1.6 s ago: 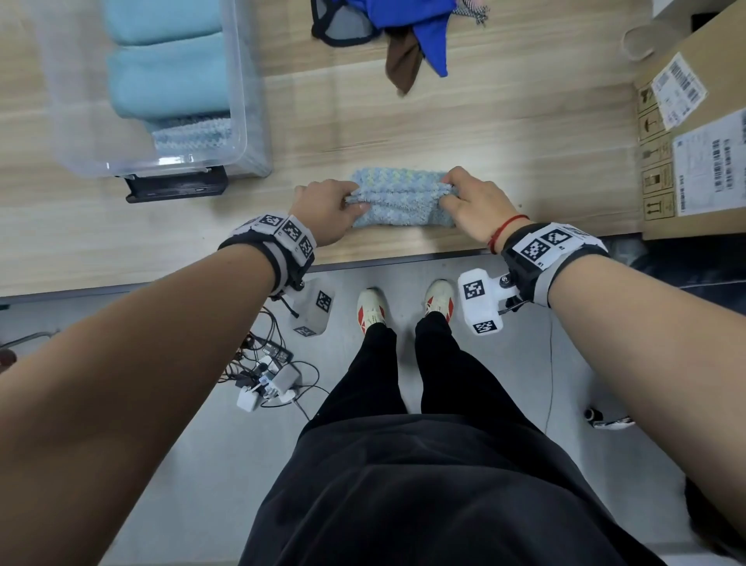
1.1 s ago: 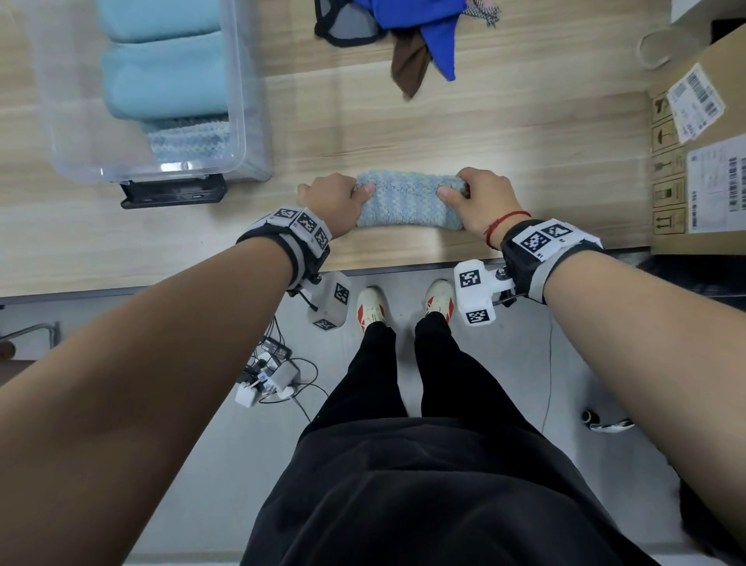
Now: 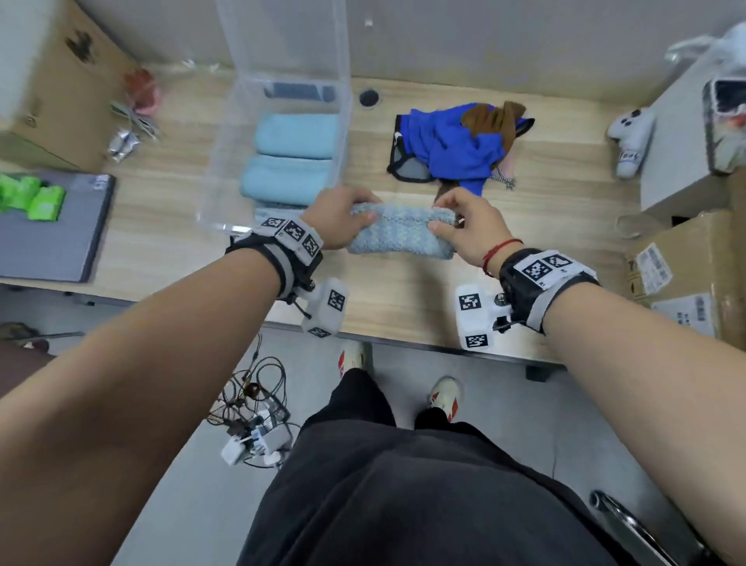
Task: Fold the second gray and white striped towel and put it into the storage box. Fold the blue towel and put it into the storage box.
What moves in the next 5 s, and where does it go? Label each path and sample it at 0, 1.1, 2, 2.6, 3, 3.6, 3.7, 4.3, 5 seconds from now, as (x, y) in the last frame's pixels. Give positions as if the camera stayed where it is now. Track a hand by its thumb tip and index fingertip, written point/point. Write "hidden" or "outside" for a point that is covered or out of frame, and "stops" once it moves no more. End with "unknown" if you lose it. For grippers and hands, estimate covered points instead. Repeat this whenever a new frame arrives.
gray and white striped towel: (402, 230) (281, 217) stops
blue towel: (452, 146) (452, 146) (452, 146) (452, 146) (463, 155) (459, 139) (454, 131) (408, 208) (412, 217)
left hand: (375, 213)/(374, 207) (255, 216)/(258, 203) (256, 201)/(271, 210) (395, 139)/(402, 133) (454, 178)/(457, 138) (447, 115)/(456, 105) (439, 103)/(457, 93) (389, 148)/(375, 156) (363, 171)/(343, 154)
right hand: (427, 226)/(435, 214) (305, 214)/(317, 195) (307, 201)/(296, 216) (464, 161)/(470, 135) (478, 182)/(491, 146) (462, 159)/(473, 155) (445, 149)/(466, 133) (422, 204)/(441, 194) (529, 208)/(547, 218)

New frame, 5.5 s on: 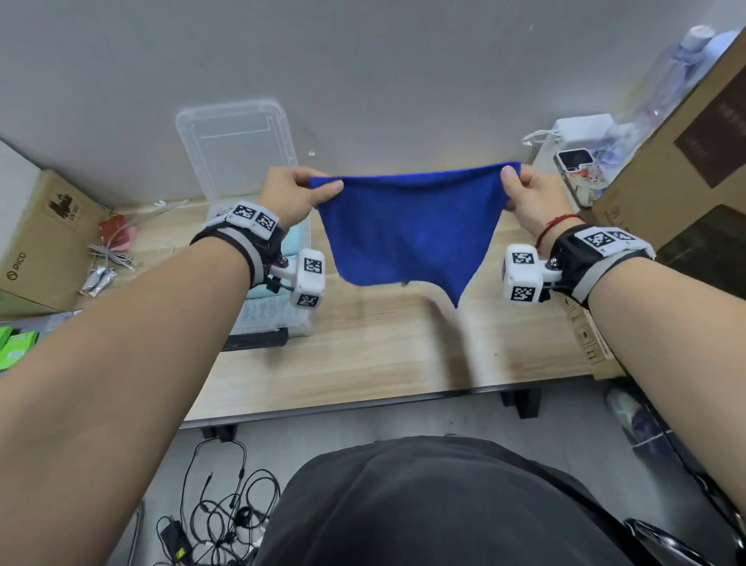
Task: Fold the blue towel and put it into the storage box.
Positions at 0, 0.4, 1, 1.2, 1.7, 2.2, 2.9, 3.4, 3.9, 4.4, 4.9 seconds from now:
blue towel: (414, 228) (424, 244) (420, 336) (420, 331) (417, 326) (418, 326) (425, 333) (395, 330) (397, 336) (397, 339) (399, 354)
left hand: (339, 185)/(335, 188) (352, 225)/(352, 245) (365, 339)/(359, 357) (361, 311)/(355, 332) (356, 298)/(355, 311) (406, 327)/(398, 316) (400, 344)/(396, 334) (392, 364)/(381, 340) (373, 353)/(363, 321) (378, 368)/(389, 339) (386, 411)/(387, 364)
right hand: (502, 173)/(488, 186) (496, 229)/(488, 244) (488, 336)/(491, 350) (483, 311)/(486, 324) (476, 293)/(480, 303) (453, 324)/(479, 326) (466, 317)/(467, 312) (379, 325)/(381, 321) (412, 352)/(410, 334) (419, 397)/(413, 359) (436, 399)/(437, 395)

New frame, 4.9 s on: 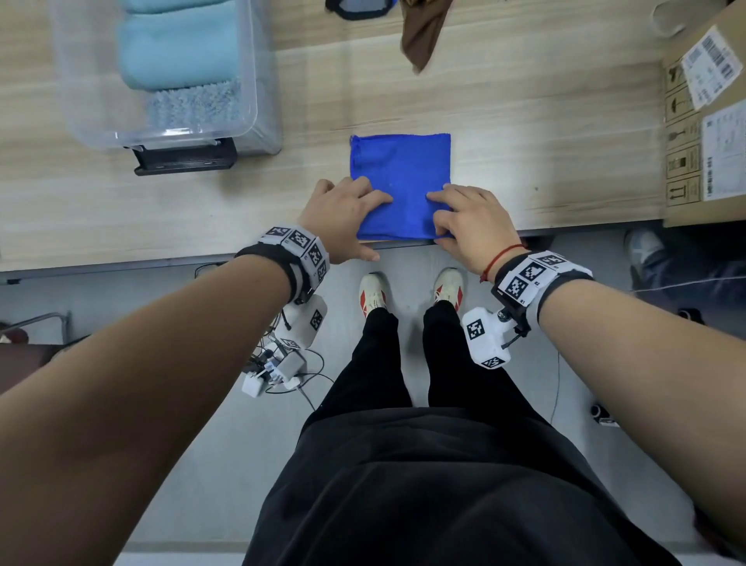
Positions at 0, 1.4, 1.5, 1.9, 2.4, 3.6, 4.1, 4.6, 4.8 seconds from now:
blue towel: (401, 184) (404, 176) (403, 175) (406, 172) (399, 172) (427, 144) (207, 32) (180, 99) (190, 110)
left hand: (380, 259)/(384, 198) (397, 222)/(375, 176) (395, 219)/(377, 165) (376, 178)/(374, 167) (357, 160)/(344, 181) (374, 140)/(374, 149) (142, 4)/(153, 9) (138, 76)/(139, 86) (155, 93)/(148, 92)
right hand: (445, 245)/(448, 241) (427, 171)/(430, 165) (425, 162)/(430, 157) (430, 151)/(429, 160) (430, 136)/(442, 145) (463, 134)/(464, 128) outside (209, 57)/(210, 61) (223, 64)/(224, 66)

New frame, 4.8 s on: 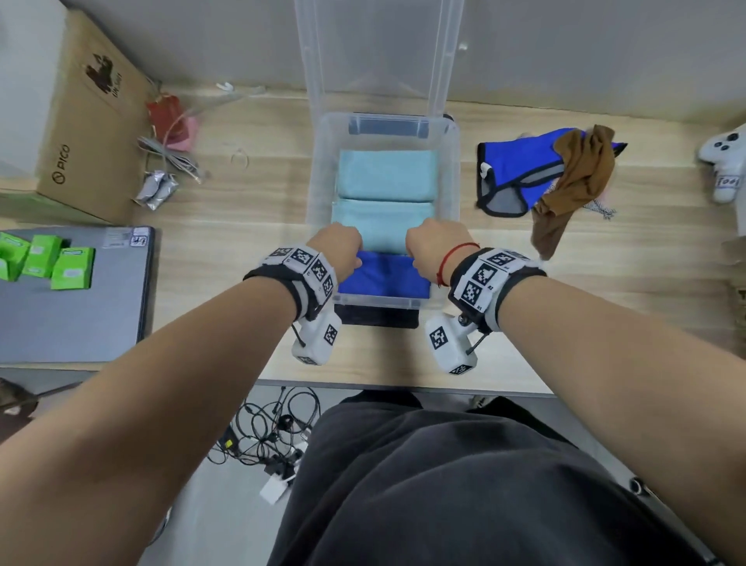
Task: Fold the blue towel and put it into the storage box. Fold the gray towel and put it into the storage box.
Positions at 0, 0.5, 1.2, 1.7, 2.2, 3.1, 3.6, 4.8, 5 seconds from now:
gray towel with blue side and black trim: (521, 173) (521, 173) (521, 173) (521, 173) (527, 166) (554, 155) (611, 143) (638, 258) (583, 298)
brown towel: (577, 181) (577, 181) (577, 181) (577, 181) (591, 169) (602, 231) stops
left hand: (358, 259)/(348, 256) (358, 291)/(362, 281) (407, 221)/(404, 215) (512, 191)/(525, 185) (512, 195)/(503, 152) (581, 111)/(590, 96) outside/(679, 24) (546, 219)/(542, 241) (508, 297)/(505, 309)
right hand: (424, 252)/(419, 249) (409, 287)/(414, 274) (446, 217)/(445, 219) (578, 221)/(567, 200) (572, 230)/(553, 200) (574, 162)/(600, 122) (632, 179)/(645, 167) outside (665, 335)/(661, 345)

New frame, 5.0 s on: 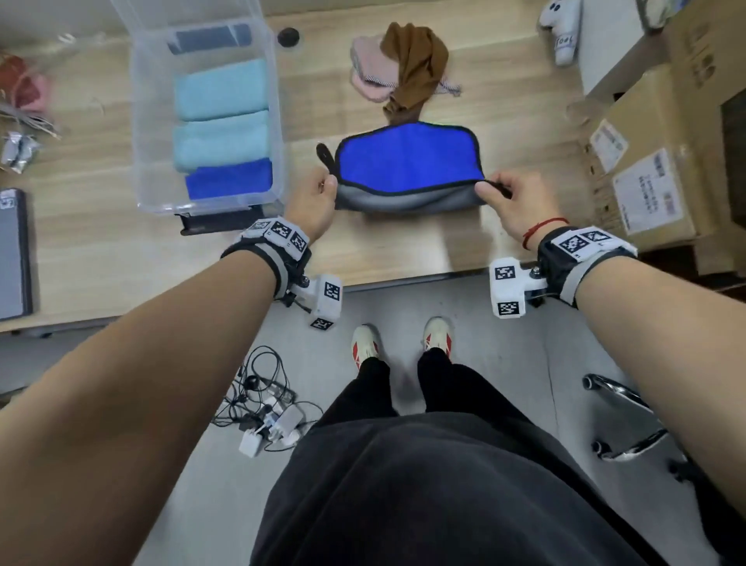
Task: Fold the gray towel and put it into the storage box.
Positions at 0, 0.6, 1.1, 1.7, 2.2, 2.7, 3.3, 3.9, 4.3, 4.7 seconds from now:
gray towel with blue side and black trim: (408, 169) (410, 214) (406, 210) (409, 207) (416, 212) (415, 214) (374, 211) (372, 219) (382, 222) (400, 253)
left hand: (330, 177)/(332, 190) (330, 207)/(327, 211) (328, 192)/(322, 190) (351, 203)/(326, 193) (420, 240)/(422, 212) (375, 226)/(373, 217) (347, 247)/(349, 221) (349, 234)/(335, 210) (360, 252)/(367, 243) (394, 307)/(385, 259)
right hand: (478, 186)/(481, 197) (475, 200)/(472, 196) (467, 166)/(466, 164) (466, 181)/(492, 179) (471, 214)/(485, 212) (458, 196)/(459, 197) (357, 210)/(366, 215) (379, 218)/(367, 215) (391, 280)/(385, 242) (435, 284)/(417, 274)

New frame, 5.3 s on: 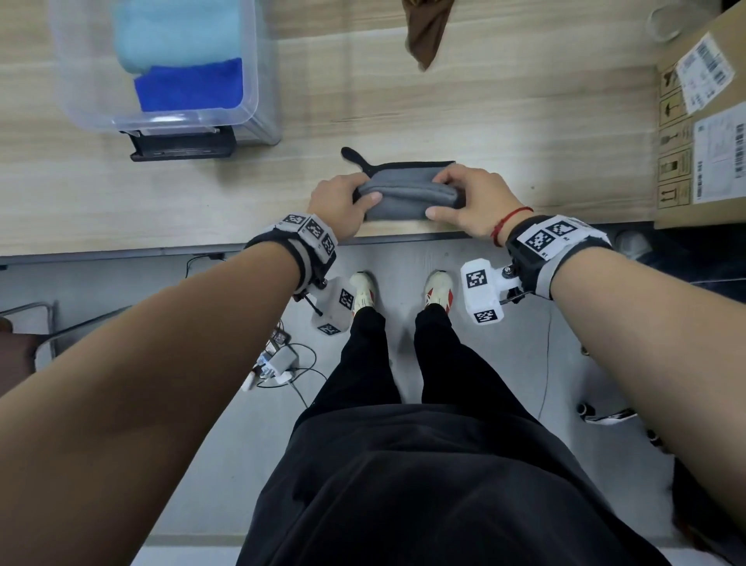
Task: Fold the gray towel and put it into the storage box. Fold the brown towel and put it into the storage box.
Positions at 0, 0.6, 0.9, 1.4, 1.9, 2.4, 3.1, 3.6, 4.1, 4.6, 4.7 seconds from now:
gray towel with blue side and black trim: (407, 191) (409, 187) (414, 194) (353, 91) (124, 28) (172, 87) (178, 92) (167, 90) (167, 90) hidden hidden
brown towel: (427, 29) (427, 29) (427, 29) (427, 29) (427, 29) (427, 29) (427, 29) (427, 29) (427, 29) outside outside
left hand: (374, 192)/(364, 200) (396, 188)/(375, 169) (394, 192)/(377, 174) (301, 64)/(298, 97) (81, 7)/(56, 30) (147, 77)/(122, 79) (156, 110)/(154, 94) (135, 65)/(132, 51) outside (398, 18)/outside (417, 13)/outside
right hand: (430, 209)/(436, 190) (434, 178)/(448, 159) (437, 182)/(447, 166) (389, 75)/(398, 63) outside/(211, 16) (214, 62)/(239, 48) (238, 100)/(234, 91) (202, 54)/(202, 53) outside (445, 6)/outside outside

